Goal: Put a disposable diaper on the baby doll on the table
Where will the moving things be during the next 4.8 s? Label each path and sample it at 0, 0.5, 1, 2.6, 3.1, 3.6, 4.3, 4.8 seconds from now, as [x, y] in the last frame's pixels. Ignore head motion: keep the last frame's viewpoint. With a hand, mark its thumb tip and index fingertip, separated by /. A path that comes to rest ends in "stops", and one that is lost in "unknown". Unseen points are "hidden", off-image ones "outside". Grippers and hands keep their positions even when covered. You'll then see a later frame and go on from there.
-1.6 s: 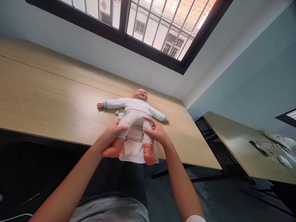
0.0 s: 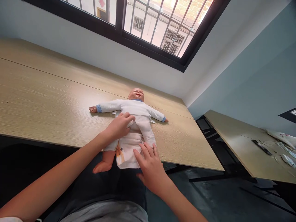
white disposable diaper: [131, 147] [133, 126] [134, 121] [134, 121] [128, 128] [124, 134] stops
left hand: [126, 127]/[134, 122] [128, 130]/[136, 125] [130, 119]/[133, 117] [128, 106]/[131, 102] [141, 121]/[143, 116] [138, 127]/[139, 121] [140, 128]/[145, 128] [144, 126]/[150, 124]
right hand: [140, 170]/[133, 152] [143, 120]/[144, 123] [142, 110]/[141, 110] unknown

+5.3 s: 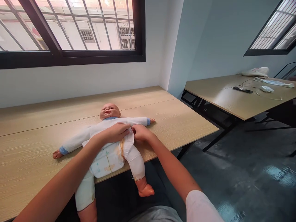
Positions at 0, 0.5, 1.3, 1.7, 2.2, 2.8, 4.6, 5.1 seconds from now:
right hand: [134, 137]/[133, 136] [136, 136]/[135, 134] [136, 133]/[138, 132] [134, 133]/[138, 131] [134, 132]/[138, 131] [135, 132]/[138, 131] [124, 135]/[122, 136] [124, 135]/[120, 133]

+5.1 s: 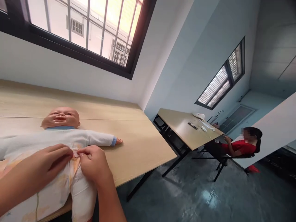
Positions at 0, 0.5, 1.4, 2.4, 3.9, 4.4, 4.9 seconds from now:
white disposable diaper: [44, 185] [28, 195] [18, 211] [6, 212] [51, 192] stops
left hand: [71, 157]/[71, 158] [13, 166]/[15, 156] [4, 189]/[28, 175] outside/[1, 183] outside outside outside
right hand: [80, 154]/[75, 151] [69, 162]/[65, 164] [14, 171]/[4, 172] outside/[4, 159] outside/[5, 175] outside/[2, 176] [9, 173]/[10, 180]

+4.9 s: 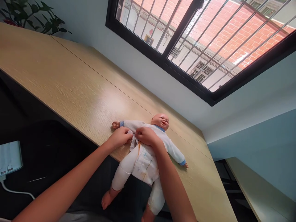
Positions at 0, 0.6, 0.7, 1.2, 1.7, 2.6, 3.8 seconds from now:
white disposable diaper: [147, 162] [147, 160] [147, 160] [146, 160] [149, 163] [152, 163] [155, 169]
left hand: [134, 136]/[130, 138] [147, 137]/[141, 140] [149, 138]/[143, 140] [153, 140]/[147, 144] [157, 147]/[152, 150] [155, 158]/[151, 140] [149, 182]/[148, 155]
right hand: [139, 135]/[138, 139] [143, 135]/[141, 133] [143, 135]/[141, 133] [142, 127]/[142, 131] [163, 132]/[160, 135] [163, 157]/[165, 154] [158, 186]/[167, 175]

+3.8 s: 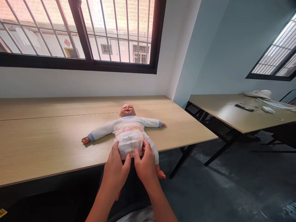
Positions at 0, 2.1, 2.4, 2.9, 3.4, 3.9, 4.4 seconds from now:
white disposable diaper: [129, 142] [132, 143] [132, 144] [131, 143] [131, 149] stops
left hand: [129, 153]/[119, 139] [130, 152]/[127, 139] [129, 154]/[126, 138] [122, 155]/[128, 140] unknown
right hand: [137, 150]/[141, 139] [138, 148]/[139, 135] [139, 148]/[139, 137] [140, 156]/[137, 138] [144, 154]/[140, 146] [137, 139]/[137, 132] [137, 144]/[140, 136]

